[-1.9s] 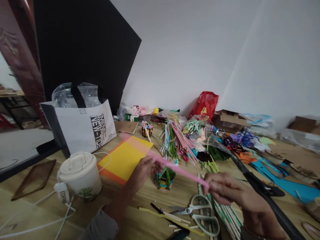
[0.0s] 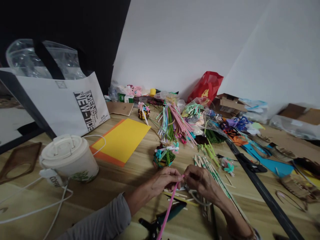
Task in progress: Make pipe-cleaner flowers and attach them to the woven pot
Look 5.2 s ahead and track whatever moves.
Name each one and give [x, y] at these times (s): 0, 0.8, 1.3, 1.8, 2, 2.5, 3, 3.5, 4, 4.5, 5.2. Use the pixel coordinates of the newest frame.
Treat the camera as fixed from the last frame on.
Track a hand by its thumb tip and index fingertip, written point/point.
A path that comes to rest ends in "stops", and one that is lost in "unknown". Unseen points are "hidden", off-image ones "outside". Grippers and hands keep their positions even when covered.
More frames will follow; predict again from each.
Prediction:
pink pipe cleaner: [170, 205] [175, 203] [175, 200] [177, 201] [178, 200] [190, 202] [195, 202] [197, 202] [196, 201] [194, 200] [186, 203]
left hand: [186, 179]/[180, 185] [185, 180]/[181, 184] [183, 178]/[181, 180] [186, 180]/[183, 182] [187, 178]/[183, 178] [193, 176]/[188, 176] [195, 176]/[188, 174] [194, 176]/[188, 176] [193, 176]/[187, 176] [192, 177]/[187, 176] [189, 178]/[186, 178]
right hand: [183, 177]/[187, 184] [186, 175]/[185, 178] [184, 178]/[183, 177] [186, 176]/[185, 178] [187, 174]/[185, 174] [190, 171]/[191, 174] [189, 170]/[192, 175] [190, 169]/[190, 174] [192, 172]/[190, 173] [189, 172]/[188, 175] [189, 173]/[188, 177]

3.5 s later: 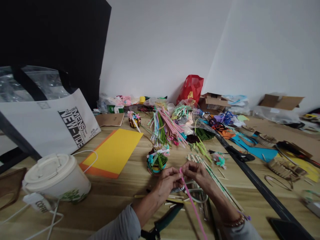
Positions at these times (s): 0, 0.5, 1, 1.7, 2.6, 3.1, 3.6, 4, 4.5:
pink pipe cleaner: [191, 200] [190, 199] [188, 199] [182, 204] [187, 204] [186, 204] [189, 203] [204, 199] [207, 204]
right hand: [181, 169]/[182, 174] [183, 172]/[183, 173] [181, 172]/[182, 175] [181, 173]/[181, 177] [183, 173]/[183, 178] [182, 174]/[182, 177] [180, 181]/[182, 177] [182, 178]/[182, 180] [181, 178]/[184, 181]

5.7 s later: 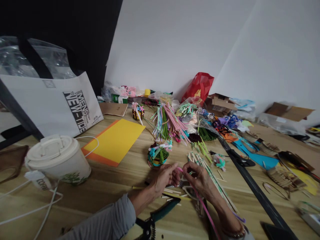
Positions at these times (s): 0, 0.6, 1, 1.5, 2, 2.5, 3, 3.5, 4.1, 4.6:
pink pipe cleaner: [201, 201] [203, 200] [200, 196] [195, 197] [196, 200] [191, 203] [190, 204] [200, 217] [197, 198] [197, 197]
left hand: [179, 165]/[181, 173] [181, 170]/[182, 175] [181, 171]/[180, 174] [181, 171]/[179, 173] [181, 171]/[180, 174] [181, 173]/[178, 177] [179, 173]/[178, 176] [180, 171]/[177, 176] [182, 168]/[179, 174] [183, 173]/[180, 176]
right hand: [183, 172]/[184, 176] [182, 174]/[184, 179] [184, 170]/[183, 175] [182, 174]/[181, 178] [182, 174]/[182, 179] [180, 176]/[181, 181] [180, 175]/[182, 179] [182, 176]/[182, 180] [183, 170]/[183, 184] [180, 176]/[184, 185]

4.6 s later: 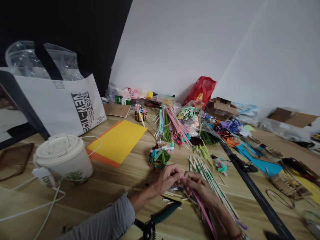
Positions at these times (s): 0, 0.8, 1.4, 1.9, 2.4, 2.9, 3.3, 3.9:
pink pipe cleaner: [198, 201] [204, 206] [201, 206] [200, 204] [200, 204] [183, 202] stops
left hand: [185, 175]/[181, 179] [183, 174]/[184, 179] [185, 174]/[181, 178] [183, 171]/[182, 175] [184, 173]/[183, 178] [183, 174]/[181, 179] [187, 183]/[183, 187] [186, 186]/[181, 191]
right hand: [182, 179]/[185, 188] [183, 178]/[187, 186] [182, 176]/[184, 181] [185, 181]/[185, 186] [186, 182]/[186, 188] [186, 177]/[187, 182] [186, 179]/[186, 184] [182, 179]/[183, 184]

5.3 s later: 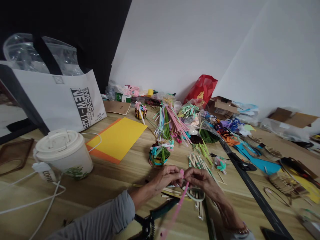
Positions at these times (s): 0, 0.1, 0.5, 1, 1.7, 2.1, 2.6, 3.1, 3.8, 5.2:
pink pipe cleaner: [182, 199] [190, 199] [185, 199] [187, 201] [163, 194] [162, 197] [163, 199] [165, 195] [164, 199] [159, 200]
right hand: [188, 180]/[186, 182] [188, 178]/[186, 182] [189, 185]/[185, 182] [191, 190]/[188, 188] [186, 182]/[187, 184] [186, 175]/[186, 179] [185, 173]/[186, 177] [185, 173]/[185, 176] [183, 171]/[184, 178] [183, 170]/[184, 177]

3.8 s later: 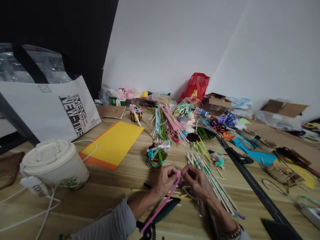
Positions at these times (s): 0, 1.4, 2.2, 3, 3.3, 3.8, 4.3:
right hand: [181, 172]/[183, 178] [181, 170]/[182, 177] [179, 173]/[180, 179] [182, 171]/[184, 178] [184, 170]/[186, 177] [182, 170]/[185, 179] [184, 175]/[180, 168]

